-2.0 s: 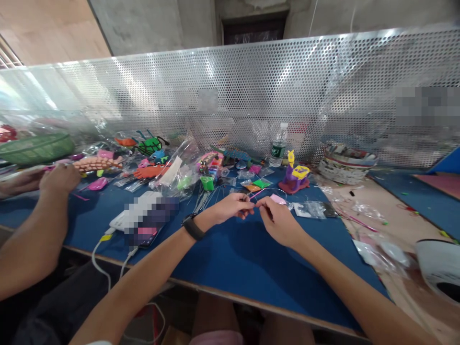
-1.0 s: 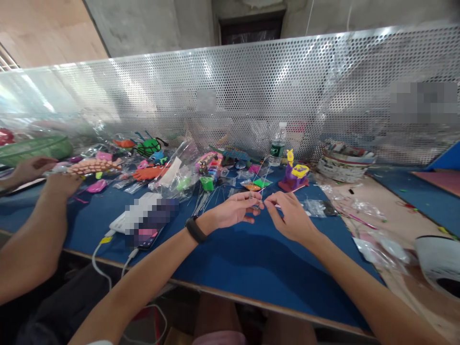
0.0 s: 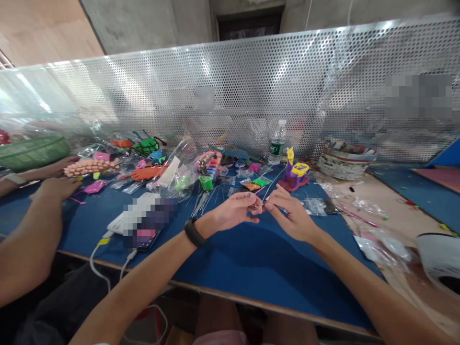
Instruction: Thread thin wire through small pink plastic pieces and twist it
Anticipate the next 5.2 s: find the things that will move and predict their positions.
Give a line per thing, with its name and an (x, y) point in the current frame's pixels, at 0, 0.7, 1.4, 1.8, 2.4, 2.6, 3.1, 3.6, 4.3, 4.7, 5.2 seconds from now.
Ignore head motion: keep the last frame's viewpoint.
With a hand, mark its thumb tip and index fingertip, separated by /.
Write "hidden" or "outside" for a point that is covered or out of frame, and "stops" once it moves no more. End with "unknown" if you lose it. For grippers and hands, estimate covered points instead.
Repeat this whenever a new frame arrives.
left hand: (257, 198)/(259, 206) (258, 200)/(258, 208) (260, 202)/(255, 211) (257, 201)/(256, 210) (262, 204)/(258, 212) (261, 203)/(260, 212) (254, 195)/(255, 198) (252, 195)/(252, 203) (261, 196)/(251, 200) (268, 200)/(262, 210) (270, 206)/(264, 214)
right hand: (267, 205)/(265, 214) (268, 205)/(264, 212) (266, 204)/(263, 206) (262, 203)/(263, 206) (262, 199)/(259, 201) (263, 199)/(261, 201) (261, 202)/(259, 210) (263, 200)/(262, 204) (263, 197)/(265, 206) (263, 200)/(259, 205) (261, 202)/(268, 218)

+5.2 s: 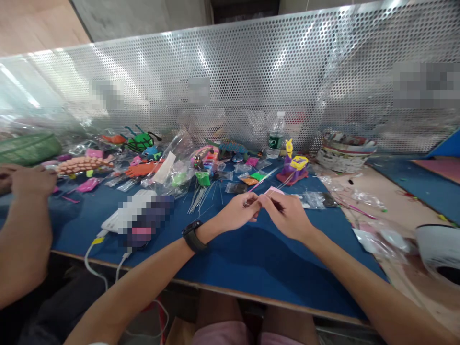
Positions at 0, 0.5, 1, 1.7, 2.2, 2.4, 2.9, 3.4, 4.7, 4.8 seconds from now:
thin wire with pink plastic piece: (254, 190) (252, 207) (253, 188) (257, 189) (257, 190) (258, 188) (258, 186) (259, 189) (256, 186) (256, 186)
left hand: (268, 201)/(262, 209) (252, 211)/(253, 217) (259, 186)/(257, 190) (263, 192)/(258, 199) (262, 195)/(258, 204) (261, 199)/(259, 207) (261, 195)/(255, 203) (270, 213)/(263, 221) (257, 187)/(254, 187) (257, 187)/(254, 187)
right hand: (259, 197)/(266, 213) (254, 214)/(257, 226) (267, 192)/(258, 202) (274, 192)/(269, 212) (277, 179)/(282, 205) (273, 180)/(282, 202) (271, 177)/(278, 198) (258, 194)/(276, 206) (256, 196)/(251, 192) (257, 195)/(252, 192)

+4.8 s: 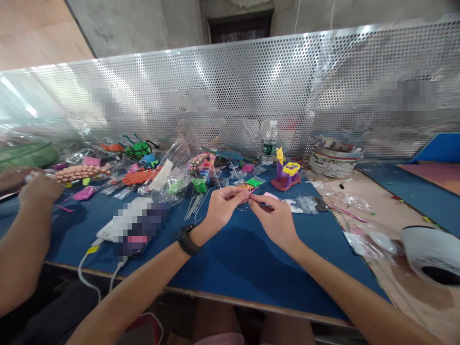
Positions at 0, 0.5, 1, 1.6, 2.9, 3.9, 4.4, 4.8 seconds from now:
right hand: (250, 201)/(246, 198) (247, 207)/(246, 191) (251, 200)/(249, 195) (256, 199)/(251, 203) (254, 201)/(249, 203) (256, 195)/(261, 204) (256, 199)/(258, 202) (256, 200)/(253, 191)

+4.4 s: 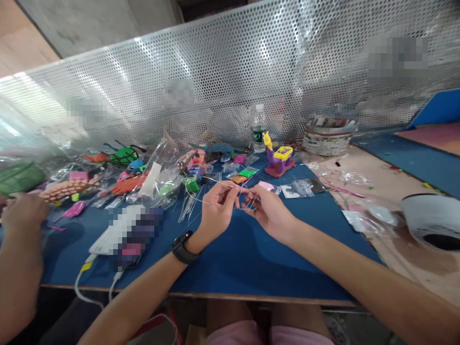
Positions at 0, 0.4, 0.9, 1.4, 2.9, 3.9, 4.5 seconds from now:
thin wire with pink plastic piece: (242, 188) (241, 187) (240, 185) (241, 186) (240, 189) (237, 198) (242, 186)
left hand: (239, 188)/(238, 189) (237, 185)/(236, 188) (236, 188)/(238, 189) (238, 187)/(237, 188) (233, 184)/(231, 186) (239, 197)/(240, 191) (238, 194)/(243, 191)
right hand: (247, 191)/(249, 194) (246, 192)/(242, 183) (247, 191)/(244, 193) (244, 192)/(240, 199) (248, 193)/(245, 197) (242, 204)/(241, 207) (245, 192)/(245, 192)

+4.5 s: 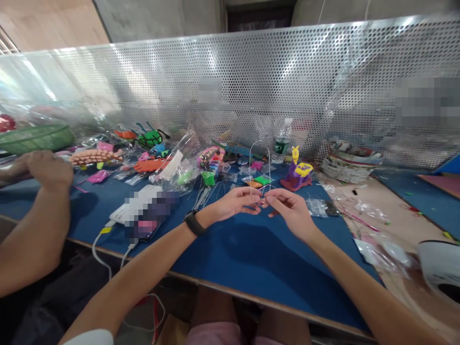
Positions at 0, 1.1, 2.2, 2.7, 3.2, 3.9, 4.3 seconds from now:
left hand: (260, 198)/(262, 196) (264, 199)/(262, 203) (261, 195)/(252, 198) (261, 194)/(256, 197) (260, 194)/(256, 199) (268, 202)/(273, 207) (254, 192)/(264, 187)
right hand: (267, 197)/(264, 197) (277, 192)/(270, 193) (267, 194)/(264, 196) (276, 188)/(269, 191) (277, 188)/(288, 200) (269, 200)/(265, 205) (277, 199)/(271, 197)

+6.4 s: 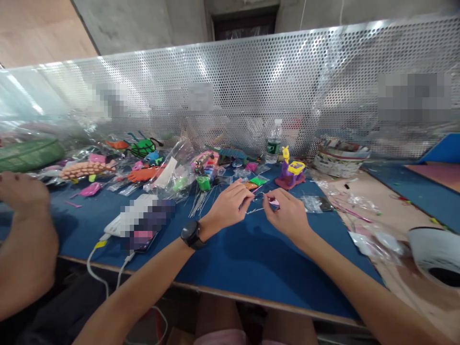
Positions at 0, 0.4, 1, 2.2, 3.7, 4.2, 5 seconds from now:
left hand: (251, 198)/(253, 202) (252, 196)/(255, 196) (253, 197)/(258, 193) (253, 199)/(255, 202) (249, 191)/(249, 193) (254, 214)/(259, 210) (257, 200)/(254, 201)
right hand: (266, 196)/(266, 202) (262, 195)/(264, 202) (263, 191)/(266, 202) (262, 199)/(266, 207) (264, 198)/(259, 190) (270, 190)/(260, 190) (263, 197)/(257, 199)

